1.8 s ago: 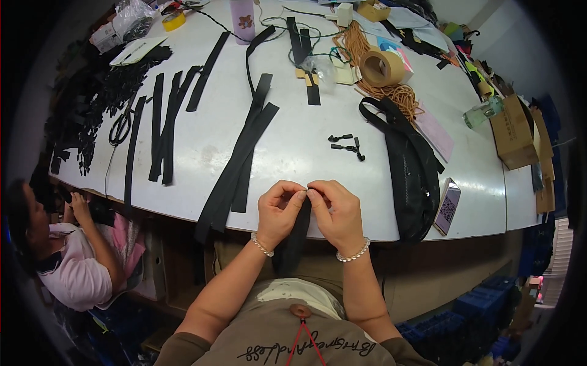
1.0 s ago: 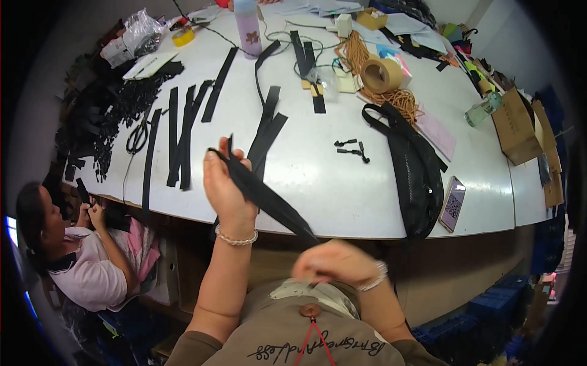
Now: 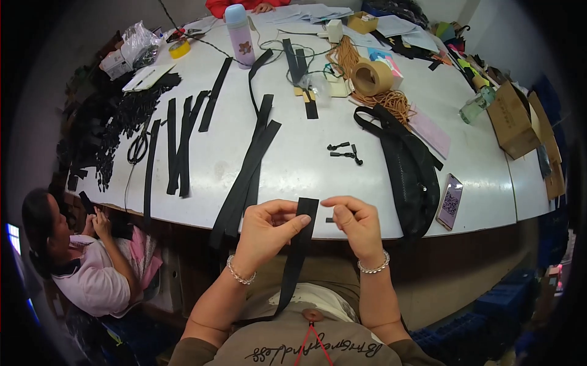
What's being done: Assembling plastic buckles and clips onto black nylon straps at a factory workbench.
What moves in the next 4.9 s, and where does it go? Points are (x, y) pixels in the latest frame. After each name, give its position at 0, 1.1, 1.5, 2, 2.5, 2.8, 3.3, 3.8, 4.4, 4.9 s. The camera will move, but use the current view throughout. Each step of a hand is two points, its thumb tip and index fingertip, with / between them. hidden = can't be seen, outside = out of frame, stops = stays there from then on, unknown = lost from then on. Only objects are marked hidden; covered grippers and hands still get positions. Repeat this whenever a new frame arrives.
long black zipper tape: (293, 270) (301, 265) (294, 266) (288, 264) (288, 265) (289, 263) (290, 262) (291, 261) (293, 260) (300, 207)
black zipper slider with pull tab: (331, 220) (340, 222) (326, 210) (339, 197) (333, 200) (328, 204) (327, 206) (321, 208) (327, 206) (331, 204)
left hand: (306, 218)/(306, 213) (313, 207)/(318, 210) (310, 205)/(315, 208) (314, 215)/(311, 212) (316, 217)/(313, 213) (315, 215)/(316, 205) (317, 215)/(319, 207) (312, 212)/(316, 206) (312, 214)/(318, 209) (282, 162)/(283, 160)
right hand: (331, 211)/(325, 210) (326, 210)/(330, 211) (319, 220)/(322, 221) (352, 197)/(342, 181) (338, 205)/(335, 193) (334, 208)/(330, 200) (333, 208)/(329, 198) (327, 211)/(326, 205) (326, 210)/(327, 205) (335, 201)/(333, 199)

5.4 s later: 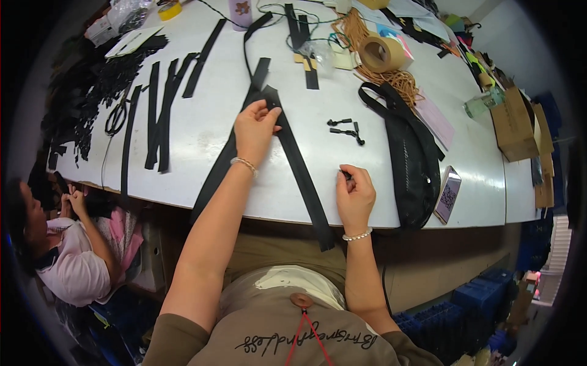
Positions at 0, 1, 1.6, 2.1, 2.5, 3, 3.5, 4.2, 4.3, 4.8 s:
long black zipper tape: (302, 176) (299, 175) (321, 203) (317, 202) (305, 219) (302, 226) (300, 226) (296, 224) (296, 224) (292, 226)
black zipper slider with pull tab: (348, 177) (343, 169) (342, 166) (342, 163) (354, 182) (325, 191) (329, 184) (328, 176) stops
left hand: (279, 110)/(270, 104) (281, 113)/(279, 108) (326, 157)/(329, 151) (301, 146)/(306, 150) (315, 168)/(315, 163) (309, 183)/(309, 176) stops
right hand: (344, 177)/(345, 171) (340, 175)/(344, 166) (346, 155)/(343, 149) (343, 168)/(349, 162) (357, 173)/(357, 168) (329, 186)/(333, 180) (336, 180)/(329, 170) (337, 177)/(329, 169) stops

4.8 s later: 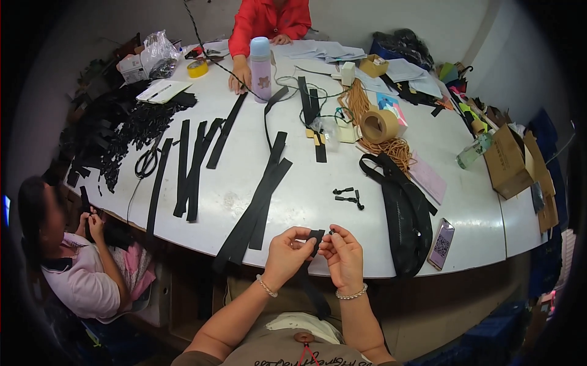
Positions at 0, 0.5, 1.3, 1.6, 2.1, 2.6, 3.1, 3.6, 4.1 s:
long black zipper tape: (302, 276) (303, 274) (301, 279) (303, 281) (301, 281) (300, 286) stops
black zipper slider with pull tab: (331, 233) (328, 234) (328, 242) stops
left hand: (315, 242)/(313, 236) (315, 241)/(314, 235) (314, 244)/(313, 238) (315, 249)/(315, 244) (315, 249)/(315, 245) (315, 251)/(315, 247) (318, 249)/(317, 243) stops
right hand: (337, 235)/(333, 228) (335, 235)/(332, 230) (334, 239)/(331, 229) (332, 241)/(329, 234) stops

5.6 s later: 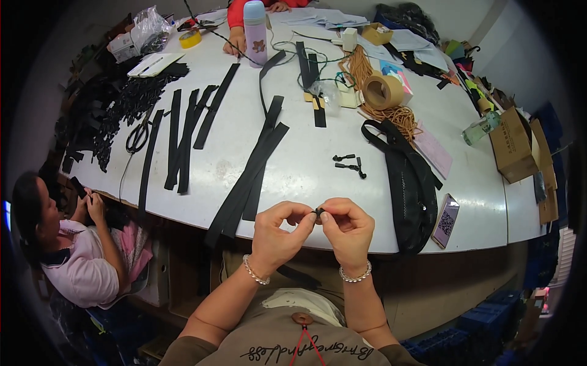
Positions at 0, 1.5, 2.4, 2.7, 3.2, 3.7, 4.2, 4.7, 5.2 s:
long black zipper tape: (286, 269) (289, 277) (279, 255) (280, 255) (291, 254) (293, 253) (292, 253) (295, 255) (296, 256)
black zipper slider with pull tab: (319, 212) (318, 214) (314, 208) (317, 209) (316, 216) (314, 223) (313, 231) (317, 235) (318, 239)
left hand: (312, 218)/(311, 216) (313, 218)/(315, 216) (297, 197)/(301, 199) (298, 199)/(300, 198) (303, 215)/(306, 211) (306, 218)/(309, 211) (305, 217)/(305, 212) (310, 220)/(312, 217) (311, 220)/(310, 218)
right hand: (324, 217)/(326, 211) (322, 222)/(326, 215) (316, 322)/(315, 311) outside (315, 224)/(318, 214) (314, 219)/(318, 211) (313, 220)/(315, 211) (316, 225)/(321, 215) (316, 225)/(320, 216)

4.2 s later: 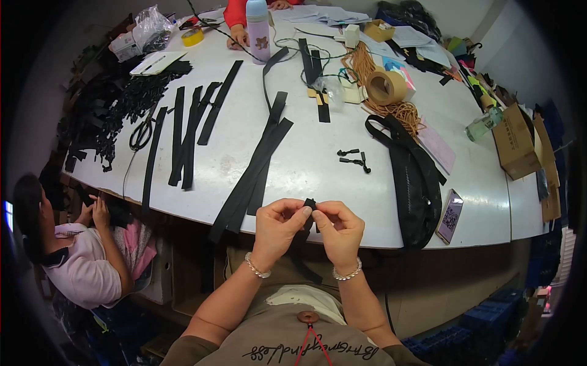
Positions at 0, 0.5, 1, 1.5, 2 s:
long black zipper tape: (296, 247) (300, 249) (301, 251) (303, 253) (318, 243)

